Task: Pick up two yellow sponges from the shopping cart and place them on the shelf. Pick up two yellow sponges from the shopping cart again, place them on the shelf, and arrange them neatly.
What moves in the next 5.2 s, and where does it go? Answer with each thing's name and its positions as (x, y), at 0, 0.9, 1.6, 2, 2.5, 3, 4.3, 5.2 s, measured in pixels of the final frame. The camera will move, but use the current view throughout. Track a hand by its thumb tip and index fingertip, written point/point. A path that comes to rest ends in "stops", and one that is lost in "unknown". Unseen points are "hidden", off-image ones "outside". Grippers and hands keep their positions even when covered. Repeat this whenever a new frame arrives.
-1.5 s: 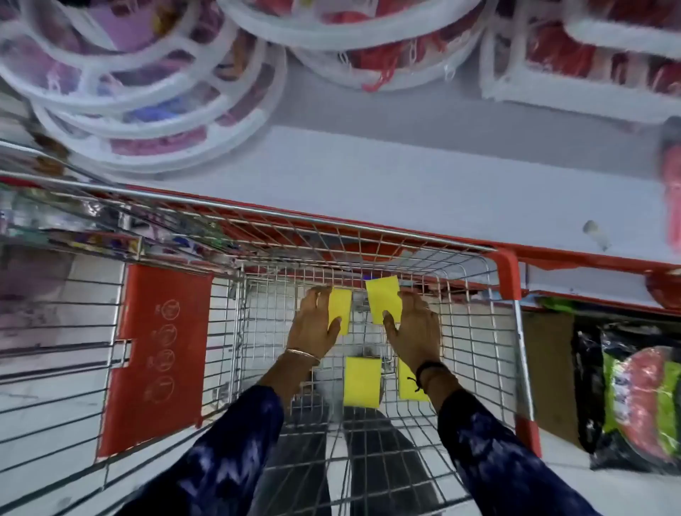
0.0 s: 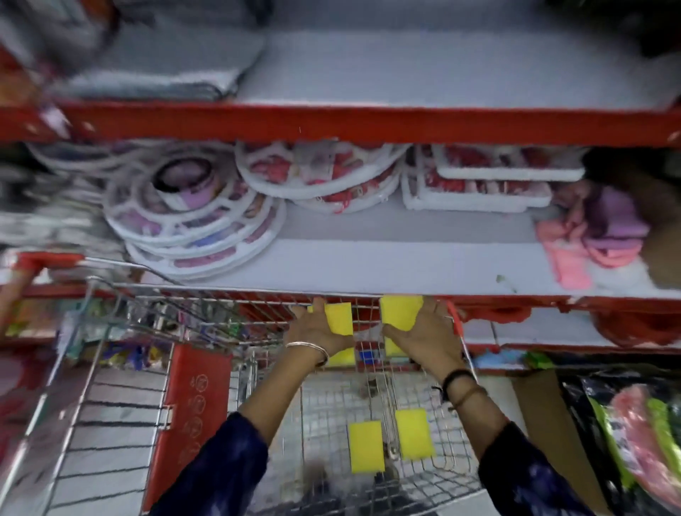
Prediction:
yellow sponge: (336, 332) (318, 63) (319, 77) (312, 75) stops
yellow sponge: (401, 321) (406, 59) (378, 73) (385, 74) stops
yellow sponge: (366, 446) (366, 446) (366, 446) (366, 446) (366, 446) (370, 443) (363, 344) (452, 60)
yellow sponge: (414, 433) (414, 433) (414, 433) (414, 433) (414, 433) (408, 427) (431, 341) (554, 56)
left hand: (357, 341)/(319, 295) (348, 57)/(304, 22) (336, 46)/(308, 36) (353, 166)/(346, 147) (357, 354)/(350, 336) (374, 437)/(353, 408) (384, 346)/(337, 306) (497, 33)/(426, 5)
right hand: (381, 326)/(424, 298) (380, 45)/(435, 34) (362, 41)/(408, 37) (391, 170)/(408, 153) (398, 367)/(413, 350) (393, 427)/(420, 402) (406, 331)/(453, 298) (509, 36)/(554, 26)

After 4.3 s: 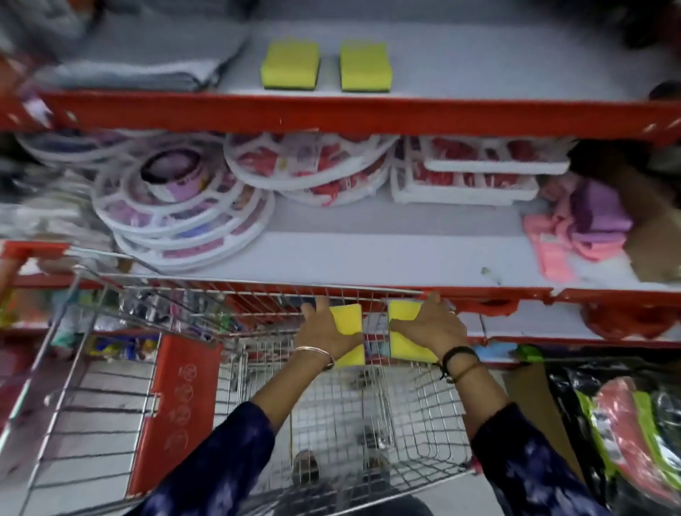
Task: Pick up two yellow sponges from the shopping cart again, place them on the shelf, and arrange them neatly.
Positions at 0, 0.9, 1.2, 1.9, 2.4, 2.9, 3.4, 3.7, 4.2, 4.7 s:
yellow sponge: (291, 65) (291, 65) (291, 65) (291, 65) (291, 65) (291, 65) (303, 70) (324, 80) (334, 79) (337, 77)
yellow sponge: (365, 66) (365, 66) (365, 66) (365, 66) (365, 66) (365, 66) (364, 70) (373, 77) (377, 78) (380, 78)
yellow sponge: (346, 333) (435, 40) (428, 63) (434, 91) (436, 94) (425, 99) (425, 99) hidden hidden hidden
yellow sponge: (411, 330) (532, 35) (509, 47) (501, 68) (501, 71) (493, 73) stops
left hand: (365, 335)/(321, 296) (471, 21)/outside (464, 50)/(408, 28) (446, 84)/(419, 61) (447, 90)/(423, 66) (332, 24)/(330, 11) (301, 71)/(300, 55) (318, 85)/(316, 69) (330, 86)/(330, 70) (332, 92)/(334, 77)
right hand: (386, 320)/(435, 288) (483, 25)/(530, 15) (474, 49)/(507, 47) (478, 64)/(494, 60) (476, 72)/(492, 64) (423, 37)/(441, 6) (376, 66)/(376, 54) (385, 77)/(388, 60) (393, 85)/(396, 72) (400, 88)/(396, 79)

